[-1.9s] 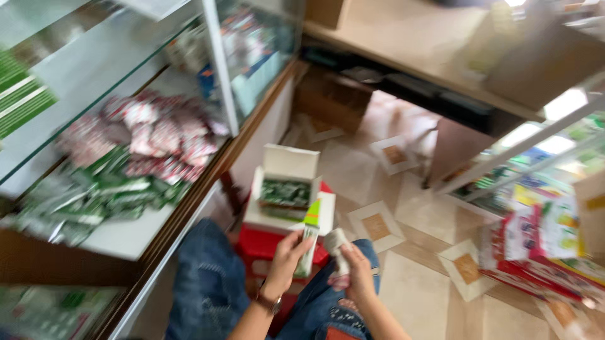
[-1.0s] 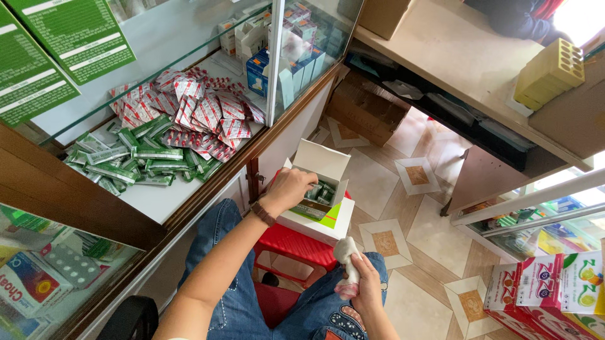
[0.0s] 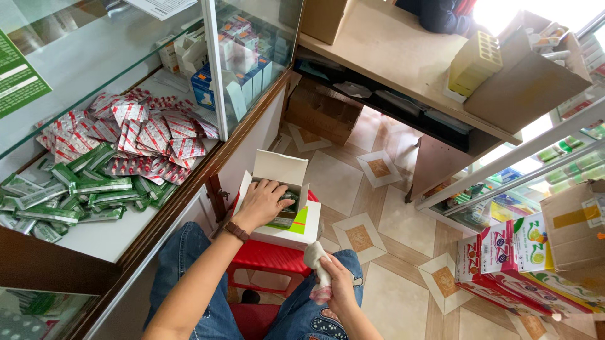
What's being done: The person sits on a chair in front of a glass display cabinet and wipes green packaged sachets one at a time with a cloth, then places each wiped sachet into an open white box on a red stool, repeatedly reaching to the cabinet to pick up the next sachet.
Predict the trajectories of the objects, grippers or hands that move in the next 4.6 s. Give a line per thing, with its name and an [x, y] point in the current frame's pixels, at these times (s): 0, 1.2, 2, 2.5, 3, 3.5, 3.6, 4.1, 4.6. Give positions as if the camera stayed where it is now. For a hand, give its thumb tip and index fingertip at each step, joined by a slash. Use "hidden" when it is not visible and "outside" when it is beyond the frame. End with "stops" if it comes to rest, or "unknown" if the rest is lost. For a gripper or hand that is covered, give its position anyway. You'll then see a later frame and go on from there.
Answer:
left hand: [292, 203]/[284, 189] [290, 199]/[277, 197] [285, 193]/[275, 194] [287, 211]/[275, 204] [275, 213]/[274, 201] [168, 195]/[156, 181] [166, 192]/[160, 182] [156, 195]/[155, 194] [153, 223]/[149, 223]

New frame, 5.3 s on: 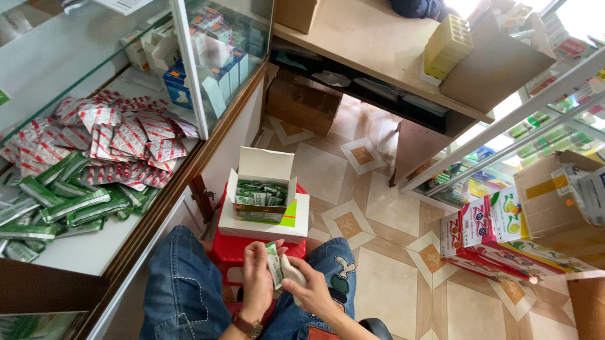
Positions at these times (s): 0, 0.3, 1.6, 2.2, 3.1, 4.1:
white and pink cloth: [292, 275] [298, 285] [290, 294] [296, 291] [318, 255] [285, 275]
green sachet: [274, 264] [285, 267] [287, 300] [293, 297] [283, 260] [286, 263]
left hand: [257, 247]/[265, 244] [275, 255]/[283, 242] [282, 272]/[287, 242] [283, 276]/[285, 247] [280, 245]/[292, 236] [268, 245]/[298, 237]
right hand: [285, 278]/[287, 260] [285, 276]/[282, 268] [284, 295]/[286, 297] [288, 295]/[291, 292] [322, 254]/[315, 246] [294, 282]/[285, 269]

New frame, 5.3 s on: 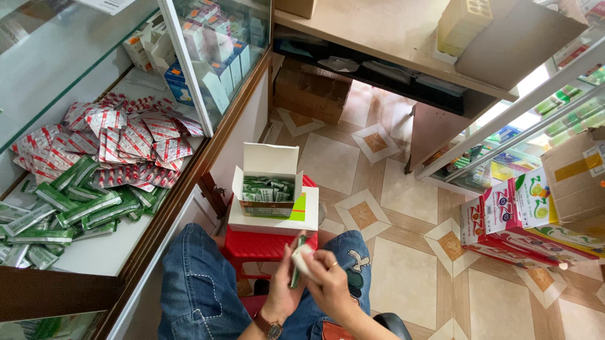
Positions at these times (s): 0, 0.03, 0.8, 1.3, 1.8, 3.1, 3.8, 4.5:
white and pink cloth: [304, 260] [300, 263] [315, 253] [333, 248] [330, 251] [334, 247] [335, 247] [328, 248]
green sachet: [296, 263] [294, 265] [310, 277] [286, 252] [261, 183] hidden hidden hidden
left hand: [283, 247]/[302, 232] [281, 246]/[301, 229] [308, 258]/[315, 238] [290, 245]/[293, 229] [254, 188]/[259, 180] [234, 192]/[228, 203] [177, 181]/[151, 176] [165, 190]/[158, 178]
right hand: [307, 276]/[304, 255] [305, 279]/[301, 259] [320, 262]/[317, 245] [336, 243]/[329, 238] [333, 241]/[326, 239] [335, 238]/[329, 233] [336, 236]/[331, 233] [328, 238]/[323, 235]

